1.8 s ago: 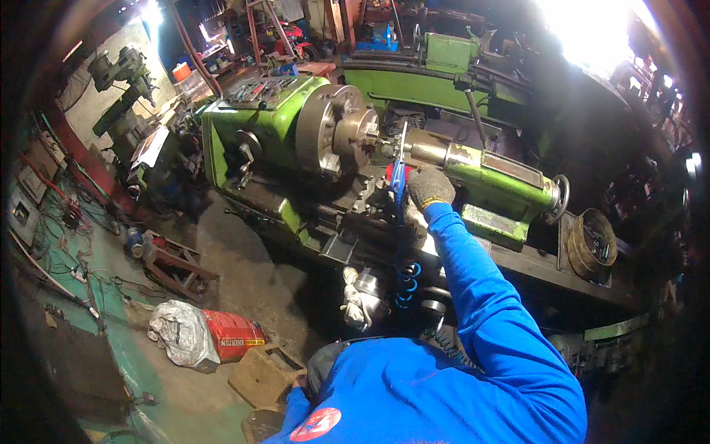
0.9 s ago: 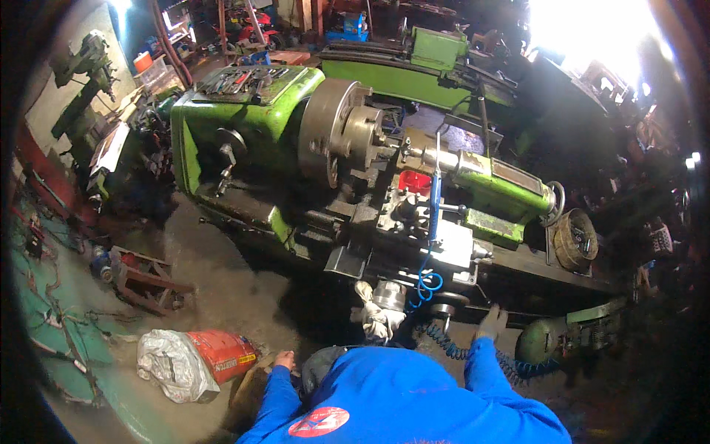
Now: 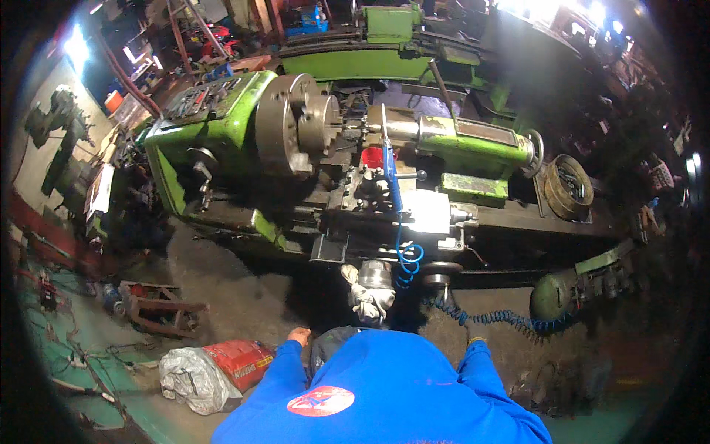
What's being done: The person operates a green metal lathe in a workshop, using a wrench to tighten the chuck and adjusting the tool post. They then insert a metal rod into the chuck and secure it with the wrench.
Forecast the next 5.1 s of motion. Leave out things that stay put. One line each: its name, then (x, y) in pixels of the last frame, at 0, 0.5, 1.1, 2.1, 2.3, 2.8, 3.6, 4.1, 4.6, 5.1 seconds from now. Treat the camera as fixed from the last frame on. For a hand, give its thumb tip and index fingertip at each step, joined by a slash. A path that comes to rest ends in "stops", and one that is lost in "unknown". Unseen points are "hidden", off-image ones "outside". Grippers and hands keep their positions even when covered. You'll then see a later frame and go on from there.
left hand: (309, 327)/(306, 330) (316, 363)/(313, 365) (323, 361)/(320, 363) (328, 363)/(324, 366) (323, 361)/(321, 363) (319, 361)/(318, 363) (312, 330)/(306, 332) (311, 303)/(308, 307) (310, 326)/(305, 330) (324, 355)/(320, 363)
right hand: (465, 322)/(471, 320) (450, 322)/(453, 322) (454, 329)/(457, 328) (455, 323)/(458, 325) (451, 322)/(455, 324) (453, 318)/(458, 318) (451, 326)/(455, 327) (442, 339)/(443, 344) (451, 330)/(451, 337) (469, 328)/(470, 334)

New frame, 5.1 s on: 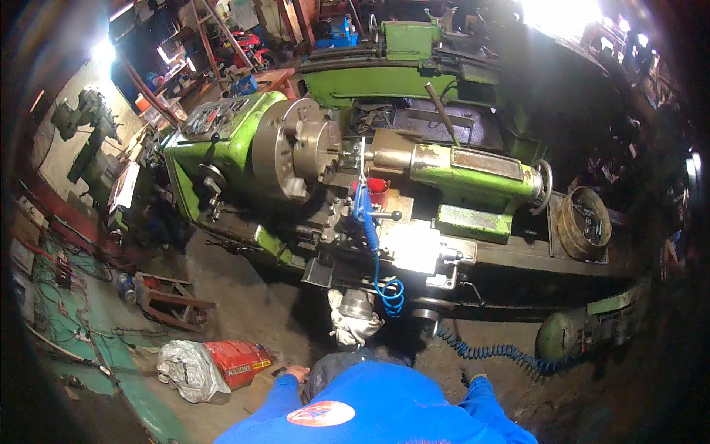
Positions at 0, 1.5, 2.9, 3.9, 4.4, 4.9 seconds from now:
left hand: (313, 369)/(309, 376) (313, 343)/(310, 346) (304, 332)/(302, 334) (283, 263)/(284, 263) (294, 287)/(286, 277) (314, 332)/(313, 333)
right hand: (461, 366)/(463, 371) (450, 364)/(453, 367) (431, 378)/(434, 381) (447, 387)/(455, 384) (443, 386)/(453, 385) (459, 353)/(466, 351)

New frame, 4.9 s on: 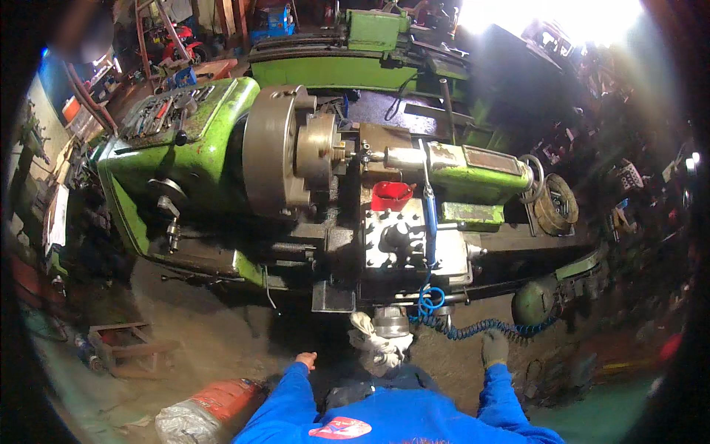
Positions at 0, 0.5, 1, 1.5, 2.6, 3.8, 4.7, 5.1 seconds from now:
small red-handled brush: (399, 194) (399, 194) hidden hidden (384, 196) (406, 190) (390, 191) (403, 191)
left hand: (316, 357)/(313, 357) (300, 378)/(294, 378) (325, 412)/(328, 415) (333, 415)/(336, 417) (344, 433)/(337, 434) (349, 427)/(344, 428) (379, 430)/(375, 432) (366, 427)/(358, 429)
right hand: (485, 337)/(488, 333) (470, 223)/(473, 209) (436, 216)/(432, 210) (435, 205)/(430, 201) (397, 188)/(393, 188) (428, 193)/(425, 186) (404, 184)/(398, 180) (418, 186)/(418, 183)

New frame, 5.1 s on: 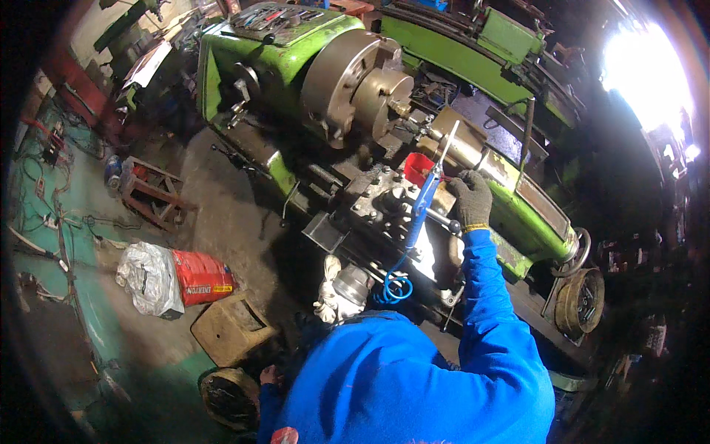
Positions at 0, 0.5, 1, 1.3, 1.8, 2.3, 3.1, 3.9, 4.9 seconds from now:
small red-handled brush: (442, 178) (444, 176) (446, 174) (449, 172) (449, 177) (446, 126) (421, 115) (417, 110) (417, 104)
left hand: (279, 364)/(273, 361) (275, 362)/(274, 362) (277, 366)/(274, 367) (275, 363)/(274, 364) (276, 363)/(277, 365) (283, 367)/(283, 366) (289, 375)/(290, 375) stops
right hand: (455, 179)/(458, 177) (452, 183)/(455, 174) (458, 182)/(462, 174) (464, 186)/(465, 176) (467, 191)/(467, 179) (465, 132)/(461, 129) (433, 114)/(433, 110) (426, 115)/(429, 110) (425, 101)/(428, 96)

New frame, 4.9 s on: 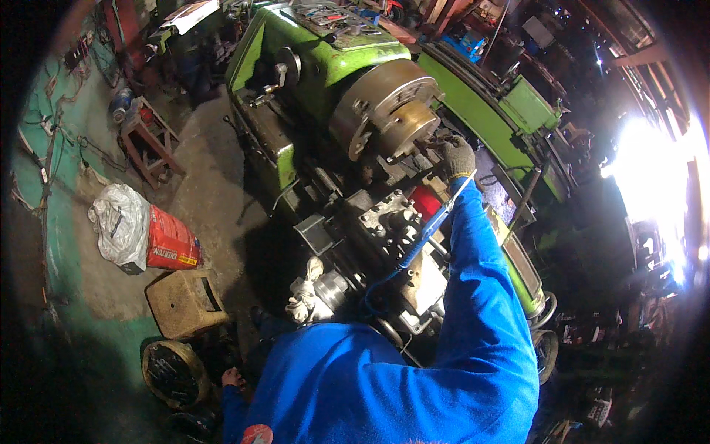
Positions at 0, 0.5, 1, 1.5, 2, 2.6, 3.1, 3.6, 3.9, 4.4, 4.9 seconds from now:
right hand: (443, 144)/(446, 139) (444, 149)/(448, 144) (438, 151)/(445, 145) (433, 151)/(442, 147) (432, 153)/(439, 145) (439, 154)/(442, 141) (447, 142)/(451, 140) (444, 137)/(449, 138) (446, 138)/(448, 137) (443, 142)/(447, 138) (443, 144)/(446, 142)

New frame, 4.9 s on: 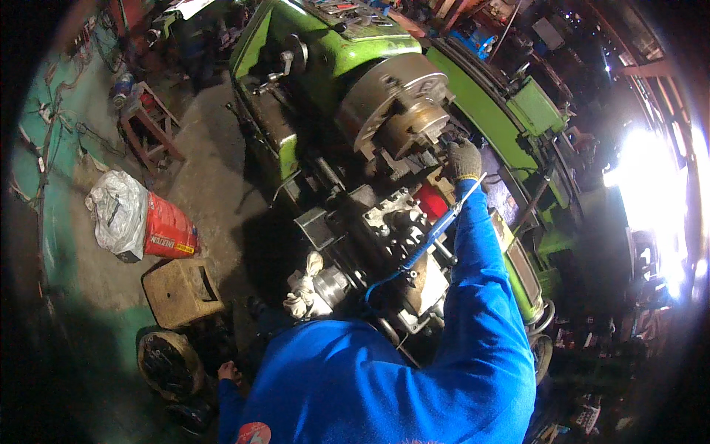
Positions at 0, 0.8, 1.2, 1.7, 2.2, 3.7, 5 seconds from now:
right hand: (453, 145)/(456, 143) (453, 146)/(458, 144) (453, 151)/(454, 146) (449, 160)/(449, 153) (450, 144)/(450, 144) (445, 161)/(449, 158) (448, 156)/(451, 149)

